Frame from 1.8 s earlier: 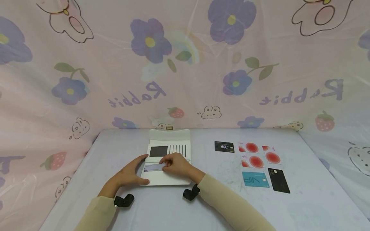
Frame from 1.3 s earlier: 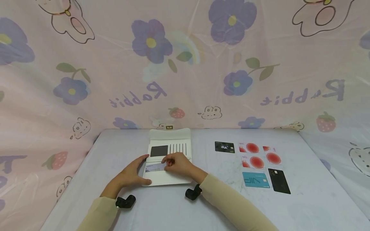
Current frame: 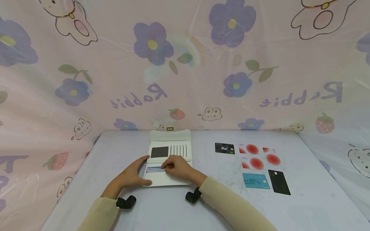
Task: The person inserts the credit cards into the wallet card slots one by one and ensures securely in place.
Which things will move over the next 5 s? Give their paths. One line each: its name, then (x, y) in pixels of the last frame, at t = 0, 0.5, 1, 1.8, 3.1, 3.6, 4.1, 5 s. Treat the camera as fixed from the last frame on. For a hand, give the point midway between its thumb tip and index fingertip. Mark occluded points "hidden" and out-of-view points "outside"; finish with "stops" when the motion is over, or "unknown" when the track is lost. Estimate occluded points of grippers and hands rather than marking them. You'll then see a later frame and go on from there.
right hand: (166, 170) (161, 174) (161, 174) (160, 174) (168, 164) (180, 161) (194, 157) (219, 157)

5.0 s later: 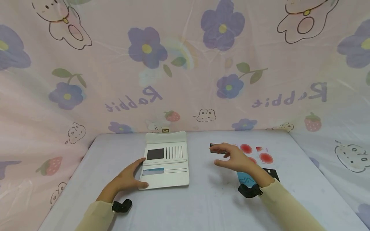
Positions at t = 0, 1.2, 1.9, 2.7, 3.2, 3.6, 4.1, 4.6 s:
teal VIP card: (249, 178) (249, 178) (249, 178) (250, 179) (250, 178) (251, 179) (248, 176) (237, 169)
right hand: (213, 157) (243, 167) (251, 179) (253, 182) (253, 181) (255, 177) (255, 173) (246, 168)

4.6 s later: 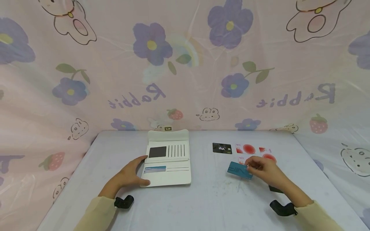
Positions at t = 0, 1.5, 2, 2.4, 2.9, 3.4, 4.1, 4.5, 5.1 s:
teal VIP card: (241, 170) (213, 164) (200, 161) (191, 161) (183, 155) (180, 155) (180, 157) (178, 158) (178, 160)
right hand: (249, 169) (221, 161) (209, 159) (201, 159) (193, 155) (189, 157) (188, 158) stops

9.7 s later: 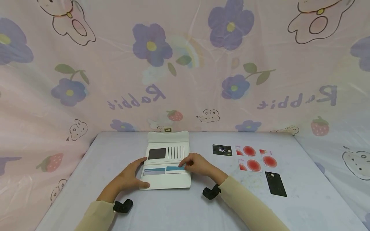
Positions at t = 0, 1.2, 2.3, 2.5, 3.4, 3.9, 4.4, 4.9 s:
right hand: (184, 168) (183, 169) (203, 163) (209, 161) (236, 159) (245, 161) (250, 165) (251, 166)

